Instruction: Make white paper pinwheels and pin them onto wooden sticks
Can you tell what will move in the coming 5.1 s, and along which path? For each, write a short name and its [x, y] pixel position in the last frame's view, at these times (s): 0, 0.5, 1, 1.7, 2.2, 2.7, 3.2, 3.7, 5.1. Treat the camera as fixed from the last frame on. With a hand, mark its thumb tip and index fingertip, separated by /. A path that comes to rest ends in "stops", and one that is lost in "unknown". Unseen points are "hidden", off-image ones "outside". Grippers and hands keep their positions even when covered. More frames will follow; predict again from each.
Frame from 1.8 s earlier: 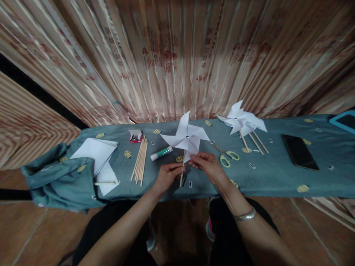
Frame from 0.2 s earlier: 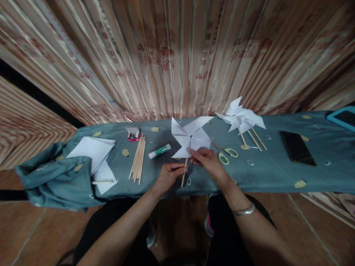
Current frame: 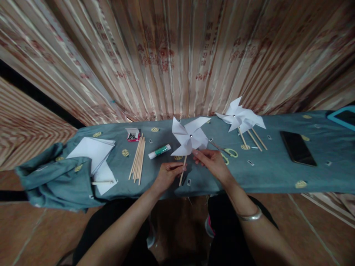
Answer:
right hand: [193, 150]/[194, 160] [209, 143]/[208, 146] [216, 137]/[211, 145] [203, 147]/[205, 150] [198, 150]/[198, 155] [198, 150]/[196, 158] [211, 142]/[209, 147] [207, 145]/[206, 147] [194, 150]/[193, 156]

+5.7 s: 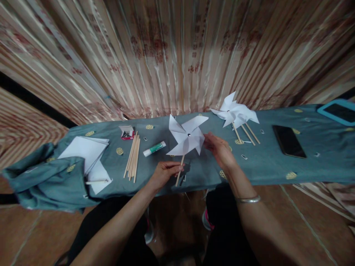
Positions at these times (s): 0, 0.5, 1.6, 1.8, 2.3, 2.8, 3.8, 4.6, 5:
right hand: [208, 133]/[203, 137] [201, 138]/[202, 143] [196, 142]/[198, 146] [195, 143]/[197, 146] [195, 143]/[197, 147] [195, 144]/[197, 148] [194, 144]/[196, 147] [188, 147]/[189, 150] [186, 148]/[189, 154]

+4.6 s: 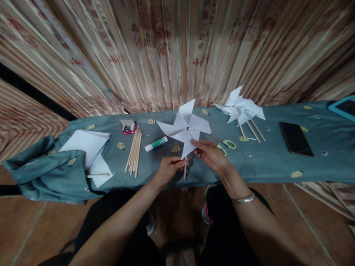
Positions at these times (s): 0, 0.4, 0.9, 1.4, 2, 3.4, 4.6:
white paper pinwheel on a wooden stick: [187, 129] [190, 128] [193, 122] [202, 132] [197, 130] [196, 127] [231, 103]
left hand: [191, 162]/[190, 161] [194, 161]/[194, 160] [196, 154]/[195, 153] [197, 165]/[196, 162] [196, 162]/[195, 160] [197, 160]/[196, 160] [202, 165]/[201, 161]
right hand: [192, 142]/[192, 145] [189, 143]/[192, 150] [198, 138]/[194, 146] [222, 132]/[220, 132] [211, 138]/[210, 140] [196, 141]/[197, 147] [227, 120]/[228, 122]

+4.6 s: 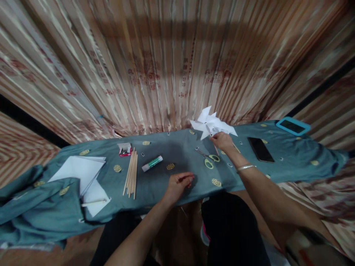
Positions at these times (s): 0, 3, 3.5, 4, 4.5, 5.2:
square sheet of white paper: hidden [83, 172] [83, 172] [86, 173] [86, 172] [121, 157]
right hand: [210, 138]/[212, 140] [101, 166]/[106, 165] [102, 161]/[103, 163] [102, 171]/[104, 173] [100, 168]/[102, 174] [140, 155]/[142, 157]

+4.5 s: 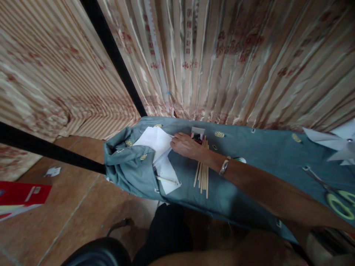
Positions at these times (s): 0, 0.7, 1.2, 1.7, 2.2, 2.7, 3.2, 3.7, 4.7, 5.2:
square sheet of white paper: [161, 143] [220, 144] [339, 184] [269, 193] [267, 184] [262, 180] [255, 178] [255, 180] [259, 181] [260, 182]
green and white glue stick: [240, 160] [240, 160] [240, 160] [224, 153] stops
left hand: outside [285, 258]/[285, 264] [250, 189]/[257, 181] [217, 158]/[220, 151] [254, 191]/[251, 181] [249, 192]/[249, 171] [262, 224]/[260, 192] [267, 227]/[257, 192] [245, 223]/[243, 198] [247, 221]/[242, 196]
right hand: [174, 144]/[173, 150] [249, 151]/[242, 152] outside/[339, 201] [273, 228]/[262, 221] [288, 202]/[280, 197] [276, 183]/[269, 174] [273, 182]/[264, 175] [265, 187]/[262, 177] [303, 198]/[284, 184] [291, 195]/[285, 191]

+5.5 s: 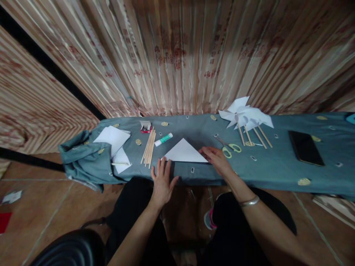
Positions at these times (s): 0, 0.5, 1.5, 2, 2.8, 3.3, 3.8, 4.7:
square sheet of white paper: [184, 152] [189, 148] [191, 162] [187, 160] stops
left hand: [176, 175]/[171, 160] [179, 170]/[168, 153] [180, 171]/[184, 171] [177, 169]/[178, 169] [195, 180]/[195, 164] [195, 181]/[193, 163] unknown
right hand: [202, 148]/[199, 152] [200, 152]/[198, 152] [208, 164]/[198, 160] [202, 163]/[200, 165] [200, 157]/[203, 161] [200, 156]/[202, 160] [200, 156]/[202, 161] [194, 161]/[197, 154]

